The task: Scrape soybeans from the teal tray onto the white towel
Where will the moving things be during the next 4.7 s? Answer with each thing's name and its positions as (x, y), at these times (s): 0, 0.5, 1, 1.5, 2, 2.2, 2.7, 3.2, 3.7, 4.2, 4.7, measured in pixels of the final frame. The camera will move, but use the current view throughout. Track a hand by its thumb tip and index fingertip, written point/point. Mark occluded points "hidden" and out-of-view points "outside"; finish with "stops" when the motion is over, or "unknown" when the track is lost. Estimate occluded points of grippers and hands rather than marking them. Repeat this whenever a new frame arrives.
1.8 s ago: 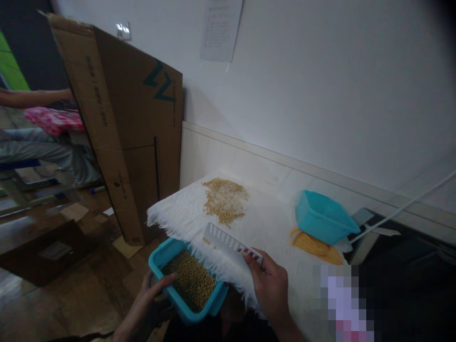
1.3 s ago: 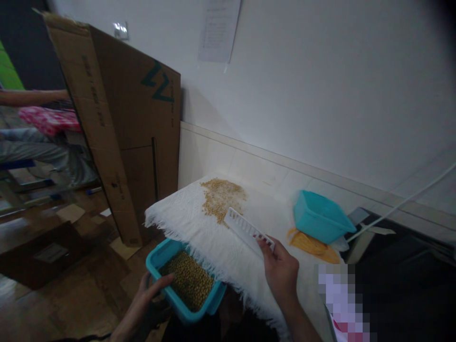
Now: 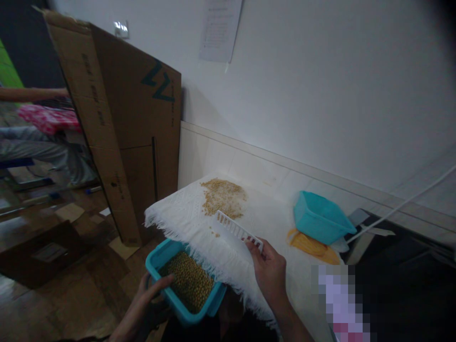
white slotted plastic scraper: (236, 235) (232, 238) (225, 245) (247, 230) (241, 223) (240, 222) (236, 224) (231, 225) (225, 226) (220, 234) (214, 244)
right hand: (248, 239)/(245, 241) (244, 244)/(241, 244) (240, 250)/(236, 248) (259, 237)/(257, 237) (253, 228)/(250, 228) (252, 227)/(248, 226) (249, 227)/(246, 227) (244, 228)/(241, 227) (236, 230)/(233, 231) (233, 236)/(229, 237) (231, 243)/(226, 245)

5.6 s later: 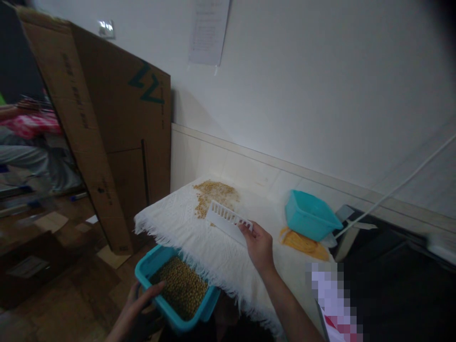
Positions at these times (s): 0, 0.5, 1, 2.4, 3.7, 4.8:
white slotted plastic scraper: (227, 222) (228, 221) (227, 222) (221, 223) (202, 252) (237, 206)
right hand: (240, 222)/(238, 223) (240, 224)/(238, 225) (239, 227)/(236, 227) (232, 228)/(228, 231) (213, 261)/(206, 259) (250, 204)/(247, 211)

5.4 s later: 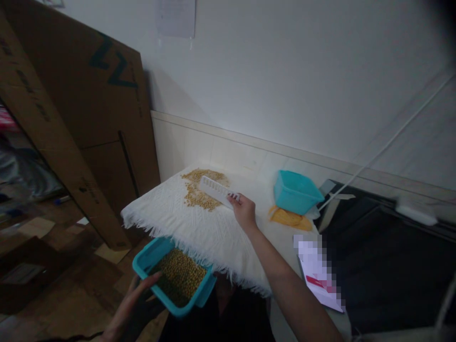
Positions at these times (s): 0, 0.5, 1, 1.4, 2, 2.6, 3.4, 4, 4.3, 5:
white slotted plastic scraper: (217, 192) (213, 197) (207, 199) (208, 198) (209, 201) (208, 201) (207, 203) (208, 204) (208, 204) (205, 208)
right hand: (227, 196)/(228, 201) (223, 199)/(224, 205) (218, 202)/(217, 203) (219, 204)/(216, 203) (219, 204)/(218, 209) (219, 204)/(221, 213) (218, 205)/(220, 212) (219, 205)/(221, 212) (219, 205)/(221, 213) (214, 208)/(216, 214)

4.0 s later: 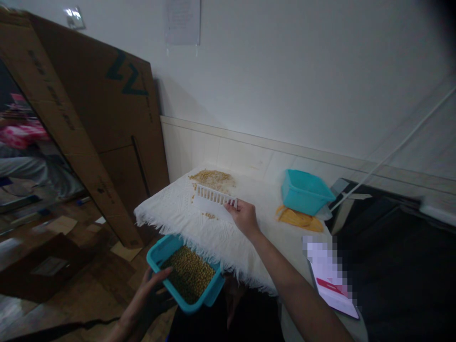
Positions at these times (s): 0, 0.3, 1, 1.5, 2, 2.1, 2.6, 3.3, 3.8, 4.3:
white slotted plastic scraper: (214, 202) (215, 203) (212, 206) (212, 206) (212, 207) (213, 206) (223, 201) (222, 200) (211, 209) (203, 216)
right hand: (225, 204)/(228, 211) (225, 204)/(227, 212) (220, 206)/(222, 213) (217, 207)/(219, 211) (217, 207)/(219, 209) (219, 206)/(221, 207) (231, 200)/(232, 202) (231, 200)/(232, 204) (220, 207)/(221, 213) (212, 223)/(209, 225)

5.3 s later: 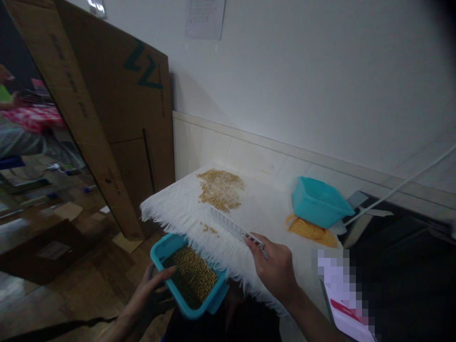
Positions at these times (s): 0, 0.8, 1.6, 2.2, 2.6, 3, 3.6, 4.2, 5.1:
white slotted plastic scraper: (235, 231) (242, 250) (238, 264) (233, 243) (234, 246) (231, 245) (226, 232) (242, 210) (230, 208)
right hand: (250, 238)/(242, 237) (260, 258)/(249, 257) (258, 269)/(243, 268) (249, 251)/(239, 250) (249, 256)/(241, 255) (247, 255)/(238, 255) (240, 240)/(233, 239) (253, 217)/(250, 219) (242, 216)/(237, 216)

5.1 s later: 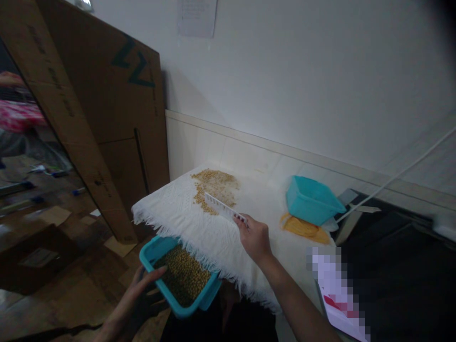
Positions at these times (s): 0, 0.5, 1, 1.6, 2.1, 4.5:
white slotted plastic scraper: (224, 209) (228, 205) (224, 212) (220, 218) (218, 222) (234, 249)
right hand: (236, 217)/(231, 217) (240, 216)/(235, 214) (236, 221)/(231, 219) (234, 225)/(229, 226) (231, 230)/(225, 230) (250, 261)/(241, 259)

